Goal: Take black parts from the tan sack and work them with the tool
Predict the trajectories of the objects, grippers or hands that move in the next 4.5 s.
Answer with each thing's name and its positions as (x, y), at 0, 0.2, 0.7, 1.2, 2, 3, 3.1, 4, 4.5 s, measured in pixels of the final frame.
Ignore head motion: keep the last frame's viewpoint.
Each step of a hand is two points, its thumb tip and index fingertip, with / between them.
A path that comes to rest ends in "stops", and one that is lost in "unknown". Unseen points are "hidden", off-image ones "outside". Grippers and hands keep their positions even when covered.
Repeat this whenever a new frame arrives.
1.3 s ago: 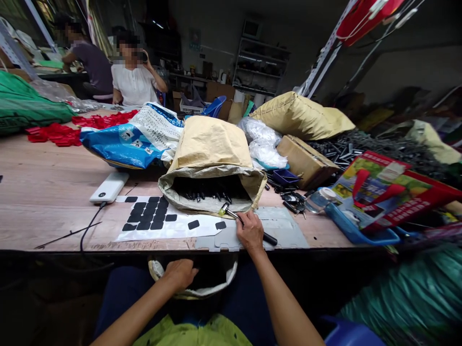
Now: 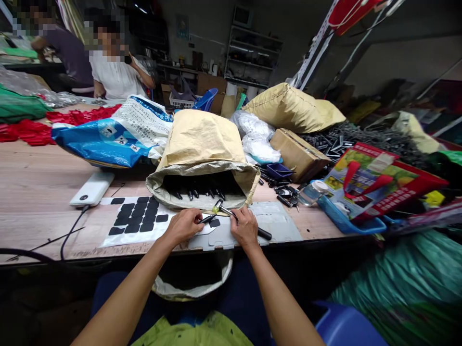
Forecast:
small hammer with yellow tip and black handle: (243, 221) (242, 221) (237, 224) (230, 237) (242, 219) stops
left hand: (202, 225)/(201, 222) (205, 223)/(204, 219) (205, 222)/(205, 217) (205, 223)/(203, 220) (201, 216)/(203, 219) (199, 219)/(201, 216) (200, 219)/(201, 217) (201, 222)/(204, 213) (198, 225)/(199, 219)
right hand: (233, 215)/(231, 211) (232, 215)/(231, 210) (231, 217)/(226, 211) (220, 225)/(216, 221) (231, 215)/(230, 207) (202, 221)/(202, 216) (204, 221)/(203, 218) (207, 222)/(207, 217) (226, 215)/(225, 206)

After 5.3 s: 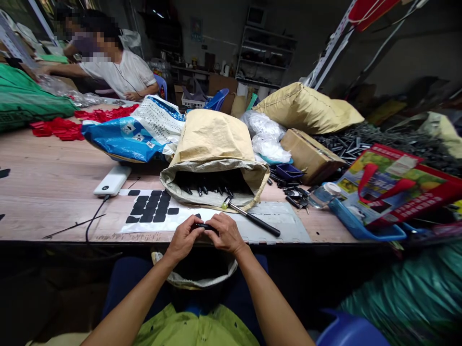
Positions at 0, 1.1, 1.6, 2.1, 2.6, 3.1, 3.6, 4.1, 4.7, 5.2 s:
black plastic part: (204, 227) (204, 231) (211, 254) (211, 277) (203, 289) (206, 280) (205, 278) (207, 270) (194, 272) hidden
left hand: (203, 227)/(204, 224) (209, 233)/(210, 230) (208, 251)/(207, 257) (204, 274)/(205, 279) (195, 281)/(201, 286) (200, 271)/(200, 281) (199, 271)/(199, 282) (198, 271)/(204, 265) (195, 274)/(198, 268) (195, 262)/(193, 258)
right hand: (206, 231)/(206, 226) (215, 223)/(211, 212) (209, 261)/(212, 253) (207, 283)/(216, 282) (202, 294)/(212, 298) (199, 287)/(212, 283) (199, 281)/(209, 286) (207, 274)/(208, 272) (227, 239)/(225, 223) (237, 209)/(238, 204)

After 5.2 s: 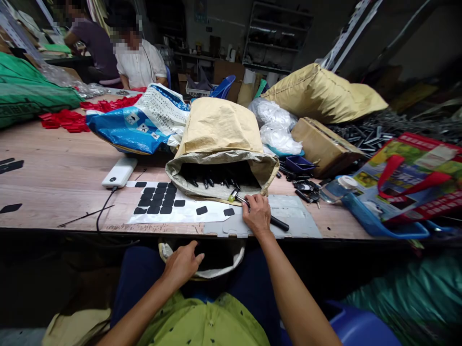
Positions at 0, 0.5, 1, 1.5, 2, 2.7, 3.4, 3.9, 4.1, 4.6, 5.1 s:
small hammer with yellow tip and black handle: (259, 211) (259, 211) (259, 211) (262, 214) (251, 232) (262, 216) stops
black plastic part: hidden hidden (207, 192) (217, 213) (217, 212) (217, 211) (218, 210) (218, 218) (221, 261) hidden hidden
right hand: (244, 203)/(245, 198) (245, 203)/(246, 198) (245, 203)/(247, 202) (249, 200)/(247, 197) (237, 217)/(232, 208) (247, 204)/(245, 200) stops

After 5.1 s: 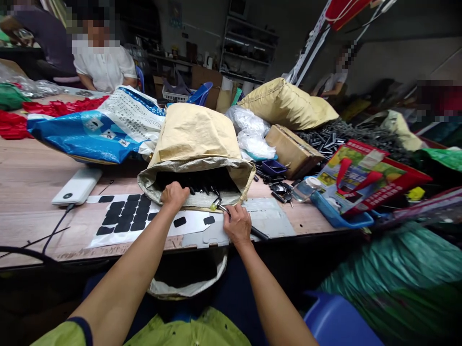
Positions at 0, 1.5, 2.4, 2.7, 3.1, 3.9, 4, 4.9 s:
small hammer with yellow tip and black handle: (240, 221) (233, 237) (240, 221) stops
left hand: (186, 189)/(181, 192) (198, 223)/(198, 218) (194, 211)/(196, 220) (194, 212)/(195, 221) (196, 215)/(193, 226) (196, 217)/(196, 223) (198, 217)/(197, 222) (199, 217)/(202, 215)
right hand: (226, 212)/(226, 209) (220, 222)/(216, 214) (228, 211)/(225, 206) (206, 221)/(204, 206) (198, 223)/(198, 222) (197, 221)/(200, 223) (200, 219)/(200, 223) (202, 216)/(199, 219)

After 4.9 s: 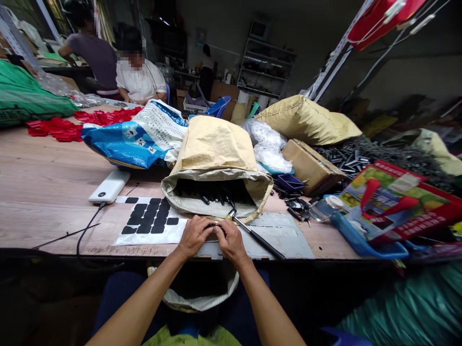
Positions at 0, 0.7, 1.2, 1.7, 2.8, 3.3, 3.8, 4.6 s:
small hammer with yellow tip and black handle: (255, 235) (255, 235) (255, 235) (255, 235) (256, 237) (247, 243) (241, 253) (253, 243)
left hand: (213, 228)/(216, 226) (212, 233)/(215, 232) (184, 279)/(186, 279) (211, 249)/(211, 257) (213, 232)/(214, 226) (212, 231)/(212, 227) (212, 231)/(213, 226) (207, 230)/(210, 225)
right hand: (216, 227)/(214, 229) (223, 223)/(219, 226) (224, 222)/(220, 228) (223, 223)/(220, 229) (246, 228)/(244, 224) (239, 230)/(234, 221) (235, 239)/(227, 227) (243, 230)/(240, 223)

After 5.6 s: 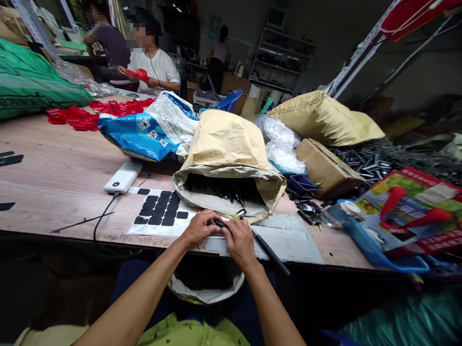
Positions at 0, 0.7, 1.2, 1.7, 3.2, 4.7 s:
left hand: (220, 226)/(222, 222) (221, 227)/(224, 220) (221, 227)/(223, 225) (217, 224)/(221, 224) (218, 225)/(220, 221) (223, 194)/(215, 195)
right hand: (225, 228)/(222, 223) (224, 222)/(225, 222) (224, 226)/(225, 228) (222, 225)/(221, 227) (242, 220)/(244, 221) (242, 221)/(245, 222)

